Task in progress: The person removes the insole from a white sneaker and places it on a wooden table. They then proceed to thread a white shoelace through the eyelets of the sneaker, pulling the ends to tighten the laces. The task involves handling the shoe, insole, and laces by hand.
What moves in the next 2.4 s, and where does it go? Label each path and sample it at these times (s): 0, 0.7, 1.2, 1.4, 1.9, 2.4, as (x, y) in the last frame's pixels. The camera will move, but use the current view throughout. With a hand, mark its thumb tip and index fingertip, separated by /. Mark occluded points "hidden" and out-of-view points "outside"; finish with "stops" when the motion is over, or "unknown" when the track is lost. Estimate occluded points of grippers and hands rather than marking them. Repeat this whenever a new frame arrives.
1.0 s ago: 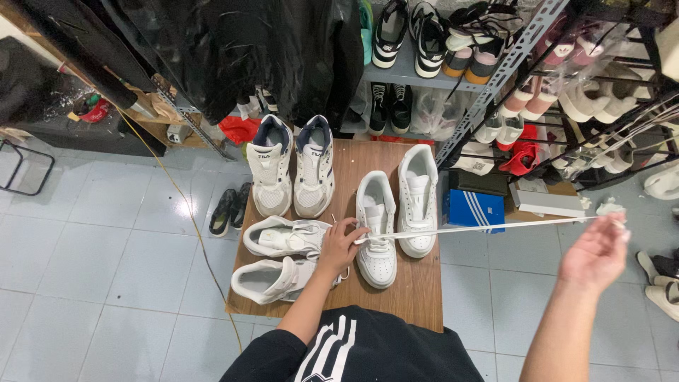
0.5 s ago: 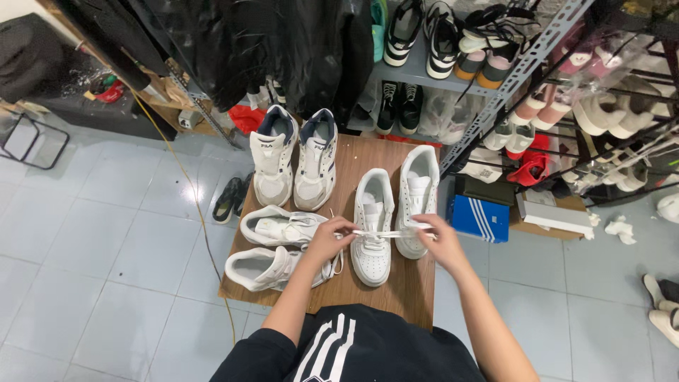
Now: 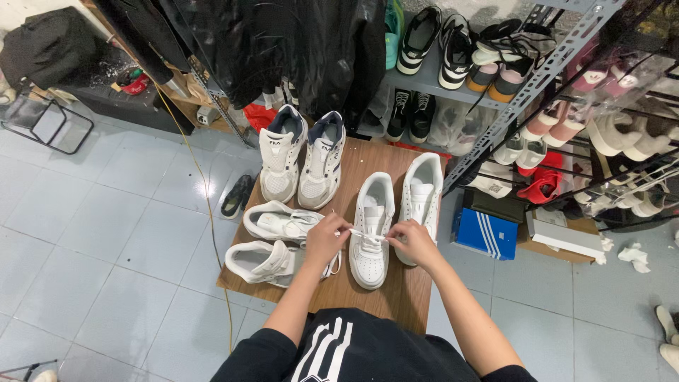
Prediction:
white shoelace: (371, 237) (387, 235) (407, 238) (404, 241) stops
left hand: (349, 233)/(348, 229) (357, 241)/(366, 228) (367, 240)/(365, 229) (366, 240)/(363, 229) (385, 217)/(386, 208) (377, 212)/(375, 210)
right hand: (388, 242)/(391, 239) (403, 232)/(405, 230) (444, 238)/(445, 240) (435, 251)/(435, 254) (360, 273)/(390, 257) (360, 275)/(391, 258)

